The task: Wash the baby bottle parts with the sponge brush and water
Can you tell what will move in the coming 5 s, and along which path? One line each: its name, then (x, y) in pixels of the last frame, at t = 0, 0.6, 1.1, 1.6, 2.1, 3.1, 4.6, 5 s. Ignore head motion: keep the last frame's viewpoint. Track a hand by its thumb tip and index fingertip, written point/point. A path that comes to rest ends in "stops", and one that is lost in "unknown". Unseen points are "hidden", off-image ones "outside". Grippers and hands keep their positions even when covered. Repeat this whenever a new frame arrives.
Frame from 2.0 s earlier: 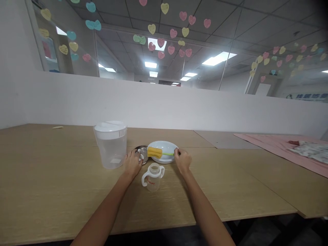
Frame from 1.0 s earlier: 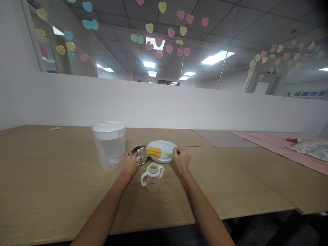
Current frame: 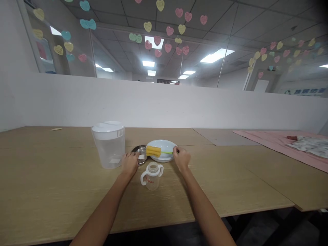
yellow sponge brush with green handle: (157, 151) (157, 152) (158, 151) (157, 152) (162, 145) (166, 145) hidden (178, 151)
clear baby bottle with white handles: (152, 176) (152, 176) (152, 176) (152, 176) (156, 172) (146, 141) (159, 163) (159, 166)
left hand: (137, 158)/(140, 155) (142, 158)/(140, 154) (141, 159)/(139, 156) (140, 159)/(138, 162) (159, 174)/(157, 161) (151, 144)/(154, 136) (163, 165)/(159, 153) (155, 162)/(154, 153)
right hand: (177, 147)/(175, 153) (177, 147)/(175, 152) (177, 147)/(175, 153) (176, 147)/(175, 153) (181, 146)/(178, 150) (187, 145)/(185, 150) (178, 157)/(178, 159) (173, 160)/(175, 163)

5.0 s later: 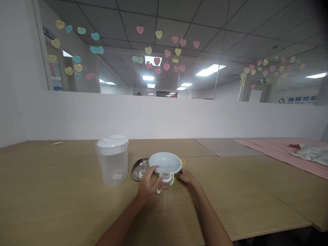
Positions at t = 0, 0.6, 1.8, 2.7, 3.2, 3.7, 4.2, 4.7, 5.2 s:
clear bottle nipple with straw: (136, 174) hidden (134, 169) (139, 160) (154, 159) (156, 165) stops
left hand: (160, 177)/(159, 168) (140, 175)/(141, 174) (140, 169)/(137, 166) (143, 162)/(141, 158) (158, 161)/(157, 158) (159, 166)/(160, 163) (155, 167)/(157, 166) stops
right hand: (177, 174)/(181, 177) (183, 169)/(181, 164) (186, 161)/(185, 161) (179, 166)/(180, 161) (178, 168)/(176, 165) (178, 167)/(176, 165) (183, 161)/(183, 162) (185, 159)/(186, 159) (182, 159)/(183, 158)

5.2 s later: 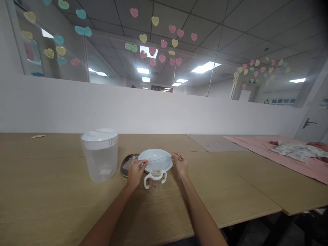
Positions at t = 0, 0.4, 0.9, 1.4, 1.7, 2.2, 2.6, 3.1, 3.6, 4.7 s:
clear bottle nipple with straw: (146, 163) (148, 164) (149, 163) (149, 162) (151, 161) (152, 160) (154, 159) (157, 161) (157, 162) (152, 168)
left hand: (147, 163)/(148, 162) (150, 164)/(151, 163) (150, 163)/(152, 162) (151, 162)/(153, 160) (151, 163)/(153, 160) (152, 162)/(154, 159) (154, 161)/(156, 159) (157, 162)/(159, 159) (157, 164)/(159, 164) (154, 167)/(156, 169)
right hand: (173, 154)/(175, 153) (172, 154)/(173, 154) (171, 154)/(172, 151) (170, 154)/(172, 150) (169, 154)/(170, 151) (168, 154)/(170, 152) (165, 155)/(166, 154) (160, 159)/(160, 159) (161, 161)/(158, 158) (187, 155)/(185, 158)

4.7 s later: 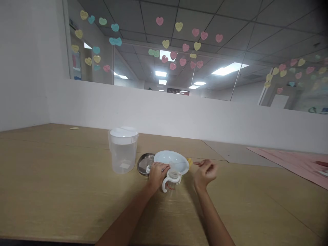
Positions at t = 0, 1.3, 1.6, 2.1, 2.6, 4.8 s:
clear baby bottle with white handles: (172, 181) (172, 181) (172, 181) (171, 179) (170, 179) (162, 179)
clear bottle nipple with straw: (168, 167) (168, 165) (169, 162) (173, 153) (177, 145) (162, 170)
thin wire straw brush: (184, 163) hidden hidden hidden hidden (177, 167)
left hand: (170, 167)/(171, 169) (168, 165)/(169, 162) (162, 165)/(165, 160) (172, 182)/(174, 171) (171, 181)/(167, 164) (149, 172)/(152, 168)
right hand: (207, 160)/(204, 163) (170, 166)/(169, 165) (175, 162)/(172, 161) (168, 167)/(169, 170) (178, 148)/(177, 147) (166, 170)/(163, 173)

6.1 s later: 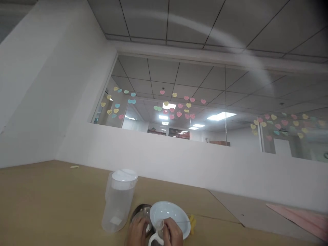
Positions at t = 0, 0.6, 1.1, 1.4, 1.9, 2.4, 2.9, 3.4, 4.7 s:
clear baby bottle with white handles: (156, 241) (156, 241) (156, 241) (156, 241) (165, 239) (161, 242) (162, 243) (163, 245) (163, 245)
white bottle collar ring: (147, 228) (153, 210) (172, 214) (175, 223) (184, 219) (166, 224) (167, 224) (165, 226) (165, 226)
clear bottle nipple with straw: (160, 225) (168, 223) (172, 215) (176, 228) (186, 218) (168, 220) stops
left hand: (146, 223)/(149, 224) (150, 208)/(151, 207) (168, 214)/(170, 212) outside/(184, 244) (167, 234)/(165, 209) (164, 241)/(165, 219) (164, 241)/(164, 218) (167, 239)/(161, 225) (168, 240)/(167, 222)
right hand: (165, 226)/(161, 230) (170, 228)/(166, 219) (167, 219)/(172, 203) (169, 222)/(175, 218) (178, 214)/(182, 210) (162, 221)/(164, 217) (165, 224)/(171, 203) (172, 225)/(175, 206) (173, 221)/(174, 215)

